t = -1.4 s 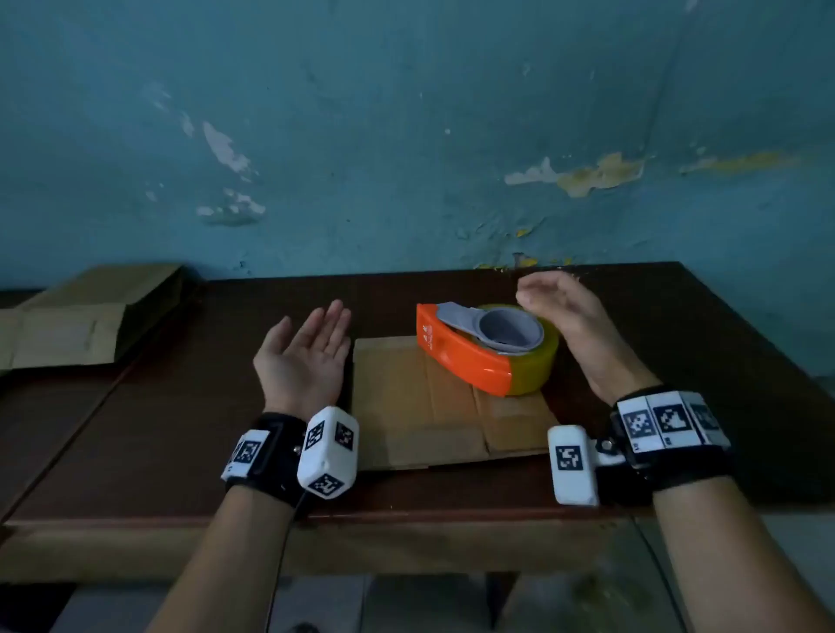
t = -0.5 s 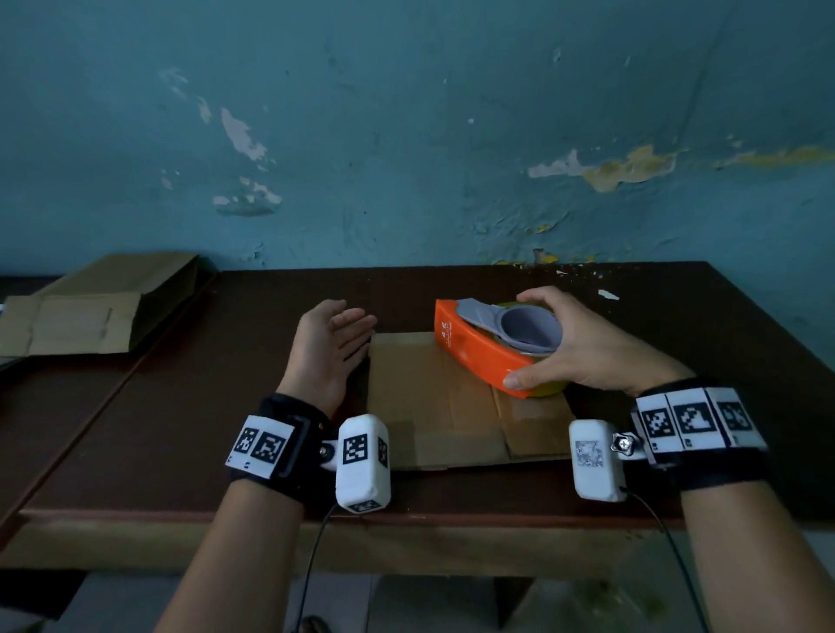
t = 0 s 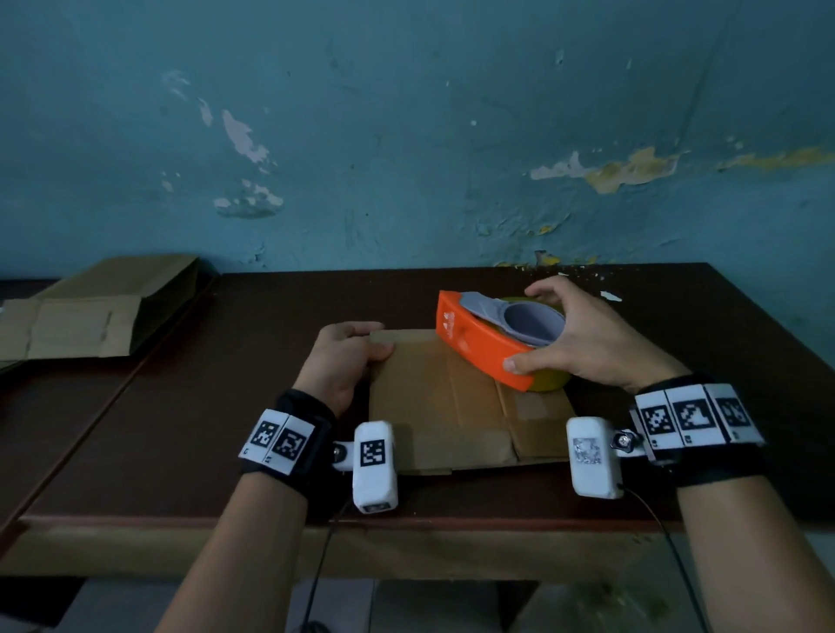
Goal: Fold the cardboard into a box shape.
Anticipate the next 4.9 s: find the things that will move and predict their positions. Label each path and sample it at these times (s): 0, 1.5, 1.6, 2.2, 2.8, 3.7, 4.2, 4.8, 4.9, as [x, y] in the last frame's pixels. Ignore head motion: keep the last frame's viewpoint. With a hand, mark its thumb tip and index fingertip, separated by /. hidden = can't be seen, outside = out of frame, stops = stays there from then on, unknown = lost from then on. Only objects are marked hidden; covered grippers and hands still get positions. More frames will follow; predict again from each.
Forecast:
small brown cardboard box: [463, 402] [420, 356] [417, 349] [434, 329] [448, 319] [447, 317] [449, 317] [451, 323] [453, 326]
orange tape dispenser with tape roll: [509, 339] [604, 329] stops
left hand: [389, 348]/[382, 330] [332, 294]/[348, 300] [329, 284]/[347, 292] [351, 297]/[360, 270] [385, 300]/[381, 250] [358, 260]/[383, 235] [364, 251]/[389, 243] [383, 258]/[397, 249] [386, 272]/[401, 256]
right hand: [503, 367]/[526, 290] [508, 292]/[538, 254] [489, 291]/[515, 253] [476, 268]/[518, 221] [479, 262]/[499, 227] [543, 217]/[488, 230] [540, 216]/[492, 225] [538, 222]/[494, 240] [536, 237]/[490, 247]

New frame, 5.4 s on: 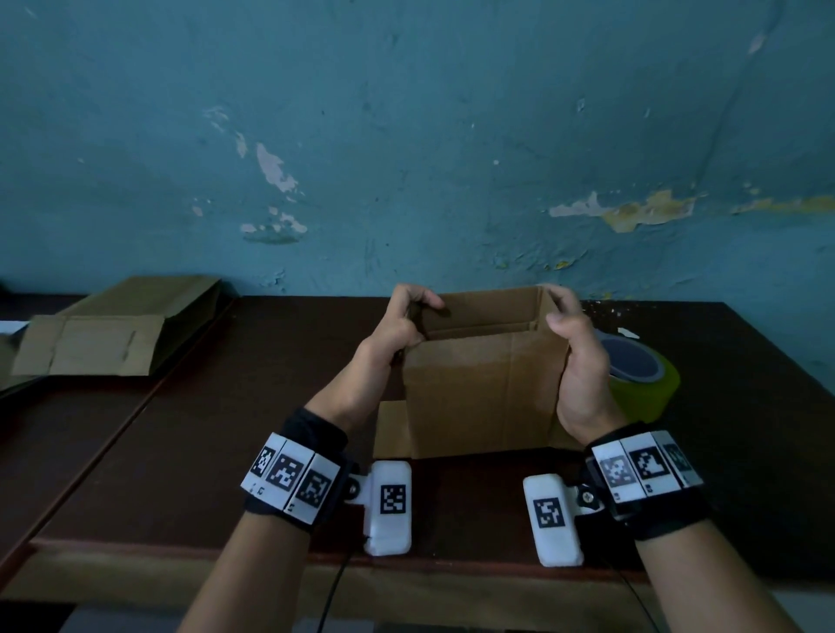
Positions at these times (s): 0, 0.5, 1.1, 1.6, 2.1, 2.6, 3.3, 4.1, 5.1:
left hand: [415, 340]/[441, 311] [434, 352]/[458, 318] [448, 340]/[471, 309] [457, 362]/[467, 312] [461, 377]/[467, 315] [453, 366]/[465, 315] [423, 307]/[424, 273] [445, 361]/[431, 304] [442, 352]/[429, 350]
right hand: [530, 312]/[518, 293] [542, 333]/[521, 291] [541, 328]/[519, 276] [561, 300]/[524, 279] [513, 327]/[513, 280] [512, 340]/[518, 282] [512, 343]/[524, 283] [508, 334]/[518, 286] [502, 338]/[507, 339]

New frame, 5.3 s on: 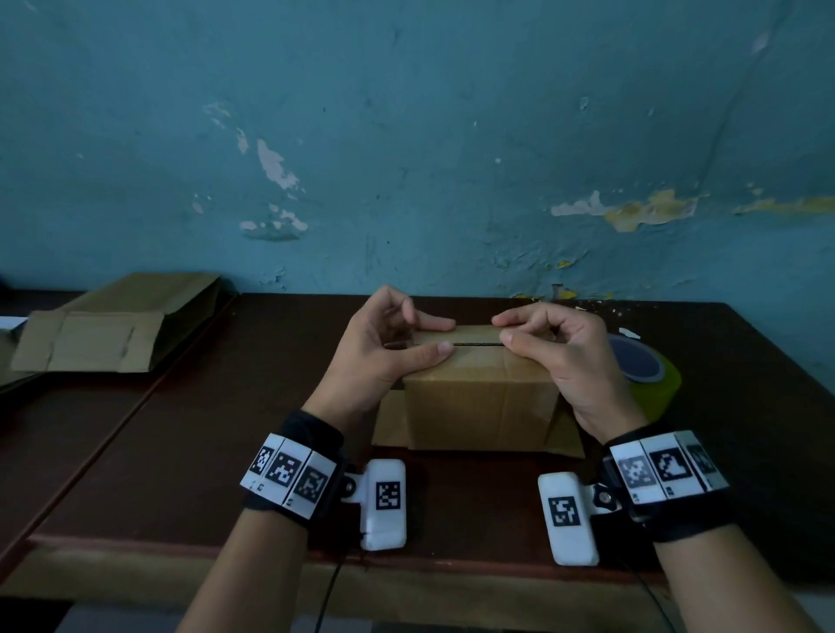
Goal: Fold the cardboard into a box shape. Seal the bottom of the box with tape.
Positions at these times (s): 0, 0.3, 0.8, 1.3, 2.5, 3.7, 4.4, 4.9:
small brown cardboard box: [479, 390] [480, 392] [482, 391] [481, 392] [480, 391] [499, 396] stops
orange tape dispenser with tape roll: [633, 372] [633, 372] [633, 372] [633, 372] [615, 335] [517, 296] [515, 297] [496, 301]
left hand: [443, 348]/[418, 325] [443, 341]/[434, 320] [450, 343]/[457, 327] [450, 345]/[458, 328] [449, 343]/[456, 328] [463, 344]/[469, 334] [412, 316]/[417, 336] [398, 355]/[392, 364]
right hand: [504, 339]/[515, 348] [504, 346]/[510, 339] [519, 346]/[508, 323] [520, 344]/[513, 324] [600, 307]/[612, 312] [539, 329]/[542, 287] [542, 333]/[532, 285] [525, 331]/[521, 290]

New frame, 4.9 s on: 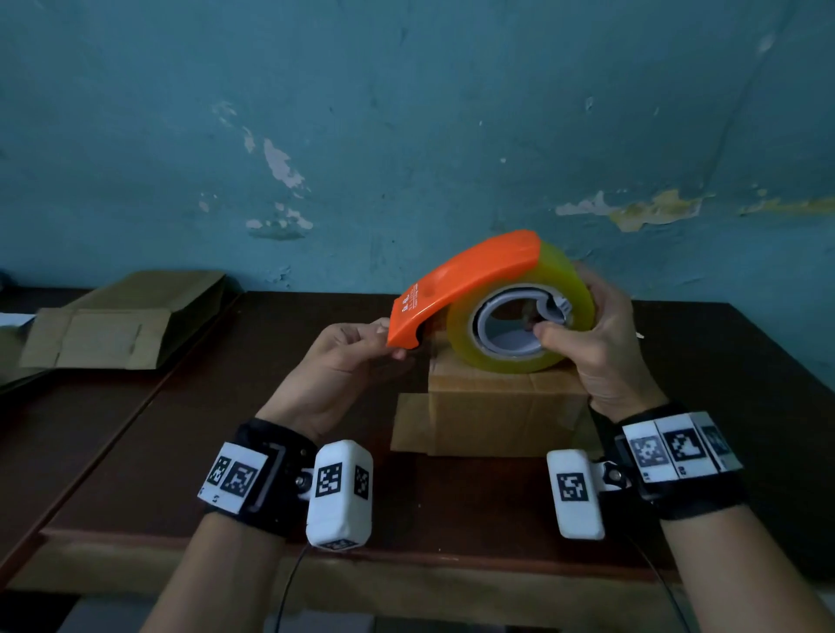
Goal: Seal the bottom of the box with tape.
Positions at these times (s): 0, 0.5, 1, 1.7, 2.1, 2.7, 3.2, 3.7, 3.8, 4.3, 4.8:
orange tape dispenser with tape roll: [505, 300] [500, 304] [505, 305] [515, 304] [513, 303] [511, 302] [508, 299] [504, 299] [503, 299] [501, 298] [524, 302]
left hand: [407, 353]/[401, 361] [385, 339]/[376, 367] [373, 350]/[361, 374] [410, 386]/[403, 409] [424, 397]/[423, 412] [425, 399]/[412, 377] [427, 403]/[438, 332] [470, 359]/[460, 324] [472, 358]/[463, 318] [479, 374]/[467, 317] [476, 371]/[453, 330]
right hand: [532, 330]/[529, 289] [535, 327]/[528, 296] [541, 327]/[533, 304] [544, 331]/[537, 305] [545, 328]/[530, 297] [541, 326]/[530, 296] [536, 324]/[530, 291] [533, 325]/[526, 297] [532, 325]/[526, 295] [509, 326]/[518, 285] [546, 333]/[547, 288]

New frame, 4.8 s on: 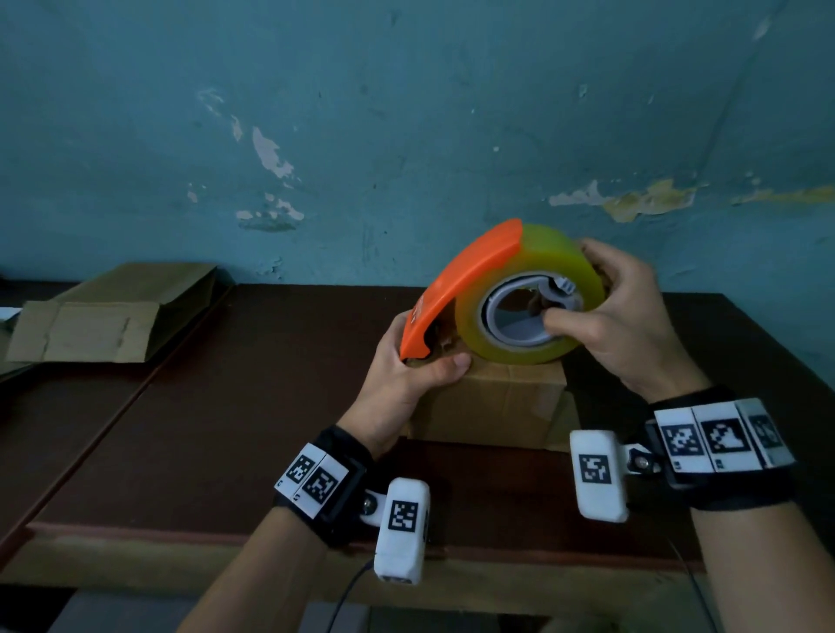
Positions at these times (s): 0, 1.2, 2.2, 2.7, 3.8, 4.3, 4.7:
small brown cardboard box: [485, 385] [486, 386] [482, 379] [481, 378] [467, 374] [468, 373] [462, 368]
orange tape dispenser with tape roll: [513, 291] [577, 286] [569, 283] [564, 282] [598, 280] stops
left hand: [465, 362]/[443, 321] [464, 372]/[440, 335] [464, 367]/[432, 299] [432, 330]/[449, 310] [470, 385]/[446, 310] [472, 378]/[447, 305] [467, 373]/[446, 293]
right hand: [535, 323]/[536, 278] [601, 309]/[594, 270] [565, 311]/[579, 283] [567, 307]/[574, 280] [613, 303]/[634, 283] [609, 300]/[616, 274] [607, 309]/[617, 287]

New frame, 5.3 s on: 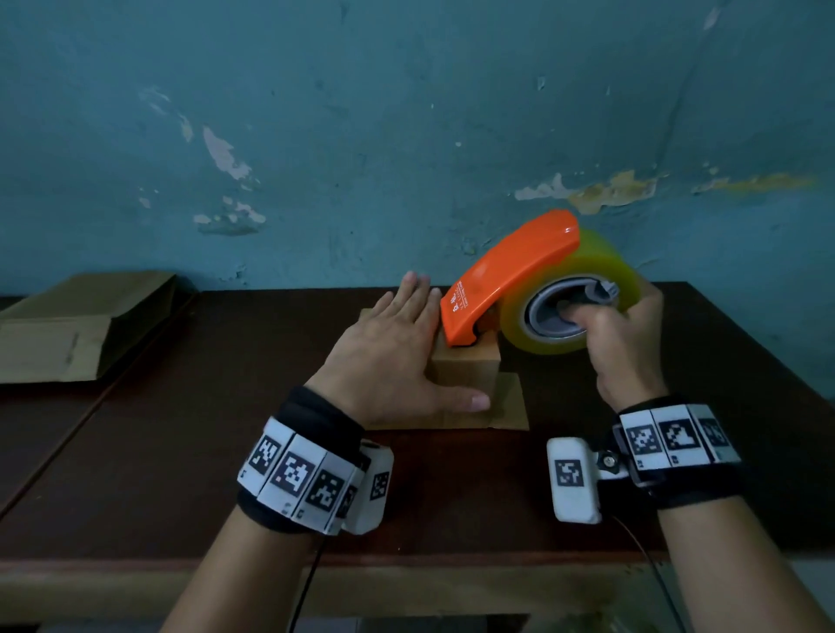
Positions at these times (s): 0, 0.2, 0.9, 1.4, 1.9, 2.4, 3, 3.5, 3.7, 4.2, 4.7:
small brown cardboard box: [429, 369] [428, 370] [404, 374] stops
orange tape dispenser with tape roll: [551, 282] [547, 286] [531, 293] [552, 296] [575, 299] [603, 304] [584, 331] [599, 324] [599, 324] [599, 325] [603, 331]
left hand: [487, 402]/[441, 280] [492, 387]/[437, 280] [463, 379]/[413, 317] [460, 385]/[411, 318] [459, 383]/[414, 314] stops
right hand: [561, 305]/[569, 285] [554, 307]/[561, 287] [539, 316]/[546, 287] [562, 321]/[570, 293] [586, 314]/[597, 285] [615, 323]/[629, 292] [600, 352]/[599, 315] [604, 346]/[611, 307] [605, 346]/[610, 310] [608, 346]/[611, 310] [612, 356]/[616, 308]

